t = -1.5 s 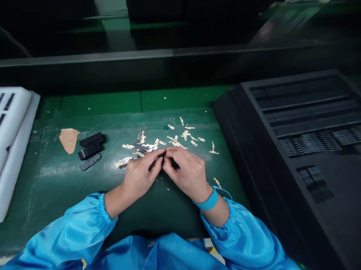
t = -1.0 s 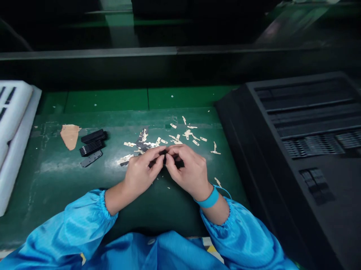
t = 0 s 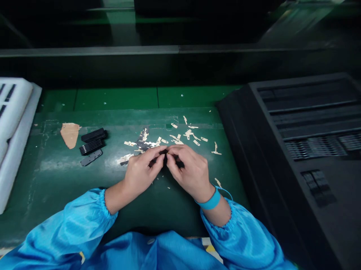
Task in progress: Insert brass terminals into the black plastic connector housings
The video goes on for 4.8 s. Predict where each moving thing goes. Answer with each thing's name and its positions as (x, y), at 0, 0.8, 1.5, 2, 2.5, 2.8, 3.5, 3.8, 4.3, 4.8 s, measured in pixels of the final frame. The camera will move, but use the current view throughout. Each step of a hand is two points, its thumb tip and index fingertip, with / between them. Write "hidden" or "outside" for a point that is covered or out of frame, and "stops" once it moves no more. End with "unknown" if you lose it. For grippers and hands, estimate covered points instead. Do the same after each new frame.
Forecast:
black plastic connector housing: (169, 157) (169, 158) (170, 158) (167, 158) (166, 154) (168, 153) (164, 152) (163, 148) (165, 151) (166, 152)
left hand: (161, 156)/(165, 148) (161, 157)/(166, 150) (162, 157)/(167, 151) (161, 157)/(166, 149) (164, 151)/(162, 148) (160, 146)/(158, 145) (162, 146)/(159, 148) (163, 147)/(155, 144) (161, 149)/(156, 147) (163, 149)/(158, 145)
right hand: (171, 155)/(168, 157) (171, 155)/(168, 158) (173, 156)/(171, 160) (175, 155)/(169, 155) (175, 155)/(167, 146) (170, 154)/(167, 147) (169, 153)/(173, 153) (172, 153)/(163, 150) stops

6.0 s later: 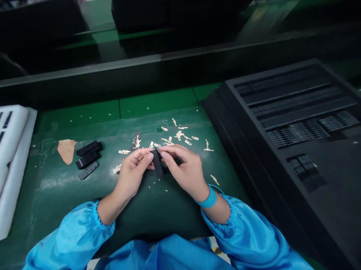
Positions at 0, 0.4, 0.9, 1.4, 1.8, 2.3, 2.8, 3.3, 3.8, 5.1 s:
black plastic connector housing: (158, 164) (157, 167) (158, 168) (159, 160) (156, 160) (158, 165) (160, 159) (163, 161) (163, 159) (164, 158)
left hand: (154, 154)/(155, 151) (158, 157)/(162, 153) (157, 158)/(160, 150) (154, 154)/(154, 149) (152, 156)/(151, 148) (156, 159)/(153, 145) (152, 154)/(154, 149) (161, 162)/(159, 162) (160, 163)/(157, 165) (160, 162)/(161, 160)
right hand: (163, 153)/(158, 151) (161, 151)/(160, 154) (161, 152)/(160, 156) (169, 151)/(162, 146) (163, 159)/(153, 153) (160, 162)/(150, 153) (160, 162)/(156, 162) (157, 156)/(154, 151) (158, 157)/(151, 151) (157, 157)/(156, 153)

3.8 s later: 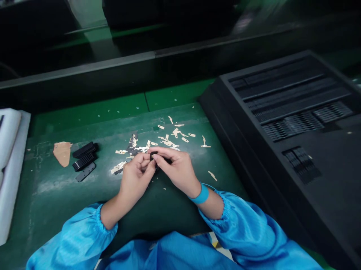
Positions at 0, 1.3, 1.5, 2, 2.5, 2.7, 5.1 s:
black plastic connector housing: (160, 158) (160, 157) (160, 157) (156, 160) (150, 200) stops
small black and brass terminal strip: hidden hidden hidden hidden (117, 172) (120, 169) (143, 148)
left hand: (158, 162)/(154, 164) (157, 161)/(158, 159) (154, 163)/(158, 158) (150, 156)/(147, 154) (111, 184)/(115, 177) (117, 174)/(117, 169) (148, 154)/(145, 151)
right hand: (155, 156)/(148, 151) (154, 156)/(152, 152) (154, 157)/(153, 153) (153, 162)/(154, 163) (154, 206)/(157, 208) (141, 201)/(145, 196) (146, 148)/(145, 148)

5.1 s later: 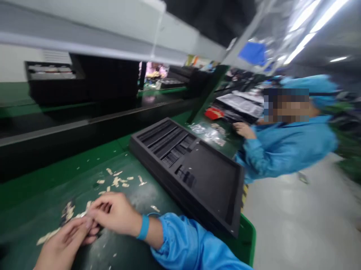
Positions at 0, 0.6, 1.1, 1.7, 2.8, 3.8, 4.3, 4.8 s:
small black and brass terminal strip: (86, 215) (94, 218) (97, 222) (97, 221) (96, 212) (96, 223) (95, 220) (96, 223)
left hand: (93, 220)/(91, 218) (98, 221)/(99, 217) (97, 223)/(101, 222) (94, 224)/(98, 222) (97, 218)/(97, 219) (96, 221)/(97, 219) (91, 222)/(94, 223) (93, 228)/(97, 223)
right hand: (90, 214)/(89, 214) (99, 216)/(94, 219) (99, 218)/(98, 222) (100, 218)/(97, 222) (99, 213)/(95, 219) (101, 217)/(94, 222) (101, 217)/(99, 220) (100, 220)/(94, 221)

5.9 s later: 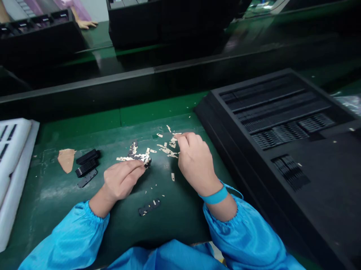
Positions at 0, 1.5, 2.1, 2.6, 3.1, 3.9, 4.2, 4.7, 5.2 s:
black plastic connector housing: (87, 178) (106, 177) (146, 161) (146, 162) (147, 162) (148, 163) (148, 162) (149, 164) (142, 167)
small black and brass terminal strip: (147, 164) (152, 160) (153, 157) (152, 159) (152, 159) (153, 159) (151, 159) (147, 163) (146, 169)
left hand: (139, 172)/(145, 171) (109, 180)/(104, 171) (152, 166)/(152, 161) (152, 167)/(152, 163) (152, 167)/(151, 164) (152, 170)/(151, 165) (152, 169)/(150, 164) (149, 166)/(147, 162) (147, 168)/(149, 162)
right hand: (182, 146)/(175, 143) (152, 163)/(156, 169) (154, 161)/(156, 165) (152, 162)/(155, 166) (152, 162)/(155, 166) (153, 164)/(156, 166) (150, 164)/(154, 162) (152, 165)/(153, 165) (153, 170)/(145, 172)

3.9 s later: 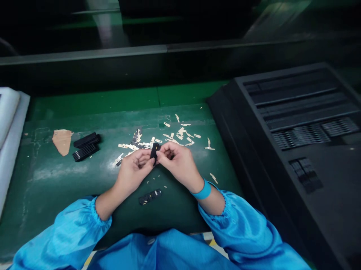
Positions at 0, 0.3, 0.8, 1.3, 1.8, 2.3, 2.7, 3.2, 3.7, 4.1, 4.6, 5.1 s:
black plastic connector housing: (155, 152) (155, 152) (156, 153) (149, 156) (149, 155) (154, 159) (154, 160) (154, 161) (155, 154) (150, 152) (158, 153) (157, 155)
small black and brass terminal strip: (158, 149) (156, 148) (152, 152) (151, 158) (151, 157) (155, 156) hidden hidden hidden hidden hidden hidden
left hand: (157, 160)/(156, 154) (157, 159)/(155, 153) (154, 155)/(151, 151) (152, 157)/(154, 151) (150, 157)/(153, 151) (150, 160)/(155, 152) (150, 160)/(155, 151) (151, 162)/(156, 151) (147, 149)/(145, 148) (150, 152)/(145, 150) (150, 153)/(145, 149) (154, 156)/(147, 153)
right hand: (158, 154)/(160, 157) (155, 153)/(160, 152) (157, 155)/(159, 155) (158, 160)/(150, 161) (158, 158)/(152, 158) (158, 158)/(156, 162) (159, 158)/(155, 159) (159, 159)/(155, 159) (157, 156)/(160, 153) (160, 156)/(153, 153) (158, 153)/(150, 146) (159, 153)/(152, 152)

